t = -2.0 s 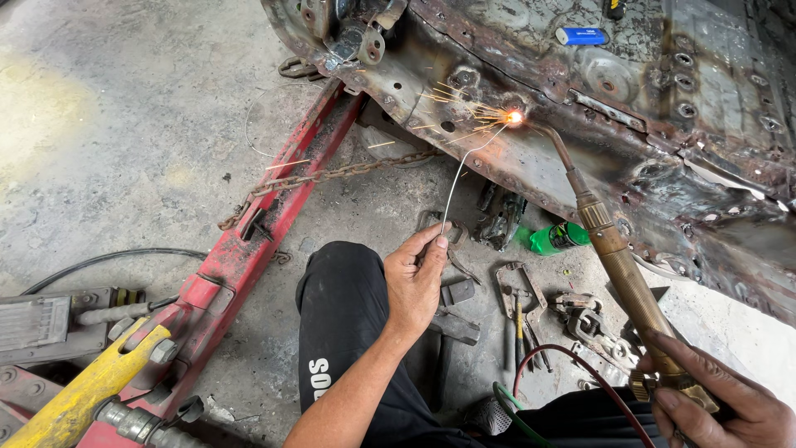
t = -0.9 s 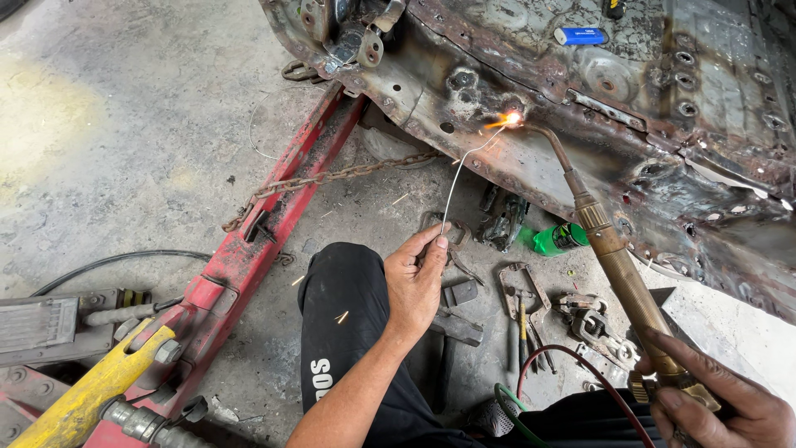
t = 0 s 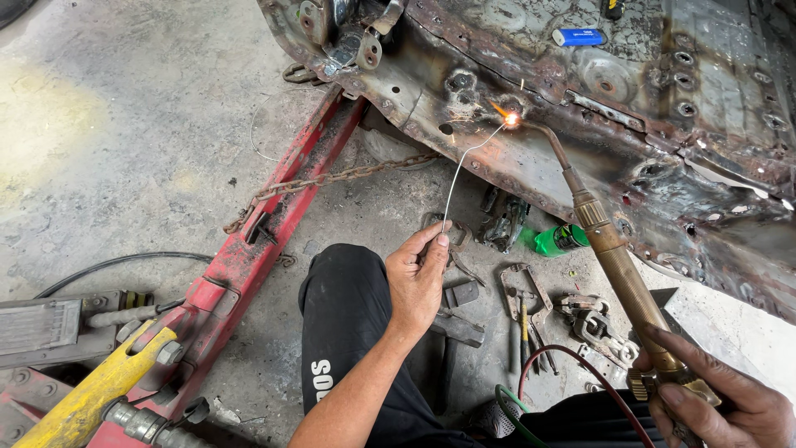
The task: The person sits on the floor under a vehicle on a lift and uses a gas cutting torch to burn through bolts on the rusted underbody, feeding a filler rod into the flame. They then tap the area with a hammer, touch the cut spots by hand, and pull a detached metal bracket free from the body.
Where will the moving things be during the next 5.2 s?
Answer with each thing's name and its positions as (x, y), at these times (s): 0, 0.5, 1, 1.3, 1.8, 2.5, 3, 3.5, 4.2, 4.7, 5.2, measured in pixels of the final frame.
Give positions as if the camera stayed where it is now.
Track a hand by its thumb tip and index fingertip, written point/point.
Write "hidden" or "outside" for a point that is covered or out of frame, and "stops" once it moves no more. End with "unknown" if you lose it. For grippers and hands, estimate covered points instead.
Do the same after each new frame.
brass gas torch: (616, 261) (629, 262) (625, 268) (632, 273) (651, 287) (665, 274) (681, 276) (660, 278) (629, 278) (612, 268) (452, 293)
thin bent filler rod: (454, 182) (467, 183) (462, 188) (472, 192) (492, 207) (510, 192) (538, 195) (460, 207) (510, 243) (481, 259) (484, 257)
left hand: (445, 239)/(448, 222) (461, 239)/(463, 222) (454, 247)/(457, 230) (463, 250)/(466, 233) (485, 264)/(487, 246) (502, 247)/(503, 230) (530, 250)/(530, 233) (469, 293)/(465, 264) (508, 302)/(504, 266) (470, 297)/(477, 282) (464, 307)/(480, 307)
right hand: (675, 391)/(661, 341) (684, 393)/(676, 341) (674, 402)/(670, 348) (683, 405)/(678, 353) (704, 419)/(700, 364) (717, 403)/(713, 352) (740, 407)/(735, 357) (712, 417)/(681, 382) (639, 408)/(640, 366) (635, 403)/(640, 355) (538, 436)/(518, 366)

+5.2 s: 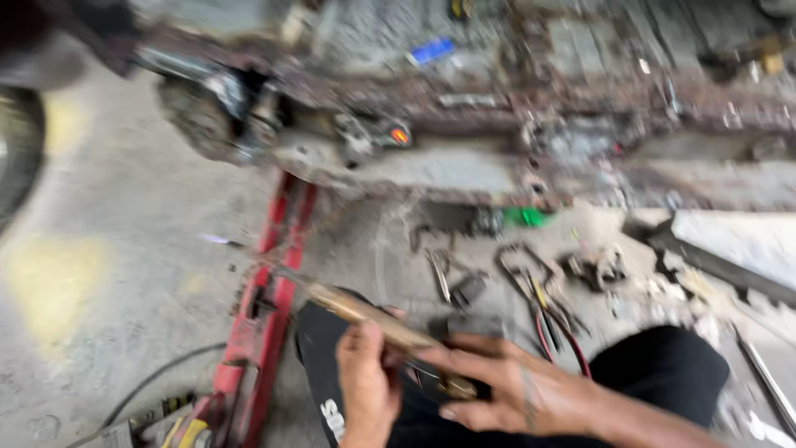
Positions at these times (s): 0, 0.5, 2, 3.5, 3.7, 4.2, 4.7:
brass gas torch: (354, 311) (304, 370) (307, 333) (317, 336) (315, 335) (312, 336) (309, 339)
thin bent filler rod: (379, 268) (307, 318) (326, 301) (339, 305) (337, 305) (335, 307) (332, 308)
yellow-handled hammer: (541, 299) (541, 299) hidden (439, 143) (440, 166) (445, 148) (466, 100)
left hand: (370, 320)/(394, 314) (300, 370)/(319, 368) (323, 316)/(338, 320) (332, 339)/(349, 346) (332, 342)/(348, 347) stops
right hand: (464, 418)/(436, 357) (479, 304)/(483, 288) (535, 271)/(541, 275) (492, 136)/(428, 143) (474, 154)/(424, 153) (496, 137)/(430, 148) (483, 121)/(452, 97)

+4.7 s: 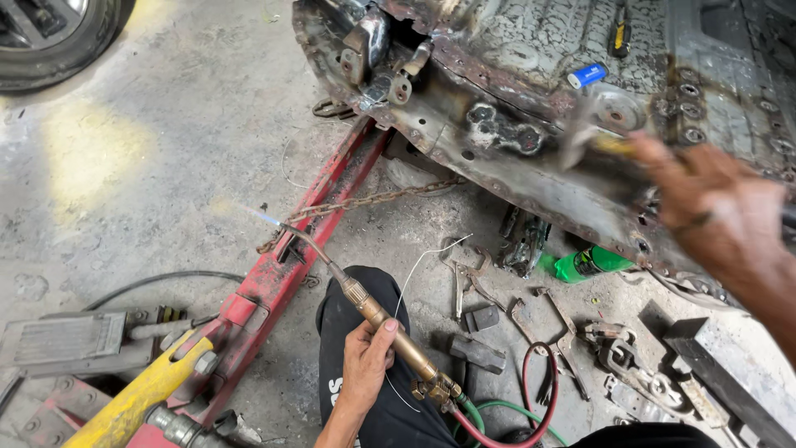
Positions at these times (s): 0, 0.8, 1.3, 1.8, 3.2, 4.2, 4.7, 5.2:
brass gas torch: (372, 311) (435, 295) (495, 288) (614, 289) (599, 290) (602, 288) (603, 291) (607, 294)
thin bent filler rod: (403, 290) (483, 258) (543, 266) (449, 226) (476, 209) (478, 211) (480, 215) (484, 216)
yellow-handled hammer: (641, 152) hidden hidden (710, 161) stops
left hand: (390, 322)/(399, 334) (464, 318)/(458, 321) (504, 327)/(504, 323) (425, 310)/(431, 305) (459, 266)/(465, 266) (462, 266)/(468, 265) stops

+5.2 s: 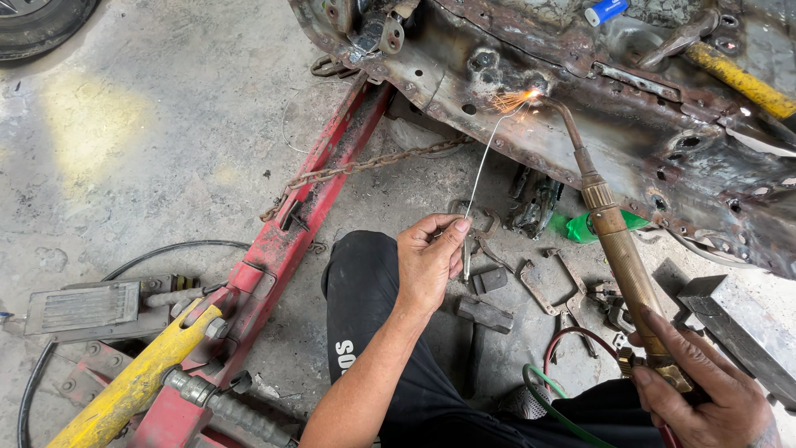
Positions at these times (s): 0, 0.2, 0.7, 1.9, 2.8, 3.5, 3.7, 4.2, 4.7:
thin bent filler rod: (481, 165) (483, 165) (485, 165) (491, 169) (493, 169) stops
left hand: (463, 223)/(471, 223) (465, 223)/(473, 222) (467, 223)/(474, 223) (473, 226)/(479, 225) (475, 225)/(482, 225) stops
right hand: (638, 374)/(650, 316) (639, 375)/(652, 317) (641, 378)/(655, 320) (648, 383)/(661, 326) stops

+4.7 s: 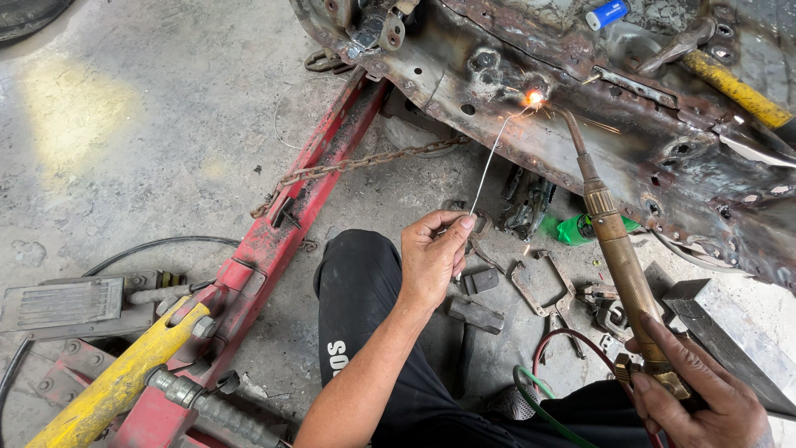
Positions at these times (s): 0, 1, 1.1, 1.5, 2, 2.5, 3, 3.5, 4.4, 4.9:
brass gas torch: (616, 250) (618, 251) (619, 250) (619, 248) (622, 248) (621, 247) (624, 243) stops
thin bent filler rod: (488, 164) (490, 165) (491, 164) (490, 164) (492, 163) (493, 161) (495, 158) (499, 153) stops
left hand: (470, 221)/(477, 219) (473, 221)/(480, 221) (472, 221)/(479, 221) (473, 219)/(480, 219) (475, 219)/(482, 217) (477, 216)/(483, 216) (479, 213)/(485, 212) (482, 207)/(489, 206) stops
right hand: (641, 380)/(654, 326) (651, 377)/(656, 325) (655, 379)/(659, 328) (659, 375)/(661, 323) (657, 372)/(662, 318) (658, 373)/(659, 320) (660, 371)/(661, 317) (664, 366)/(665, 312) stops

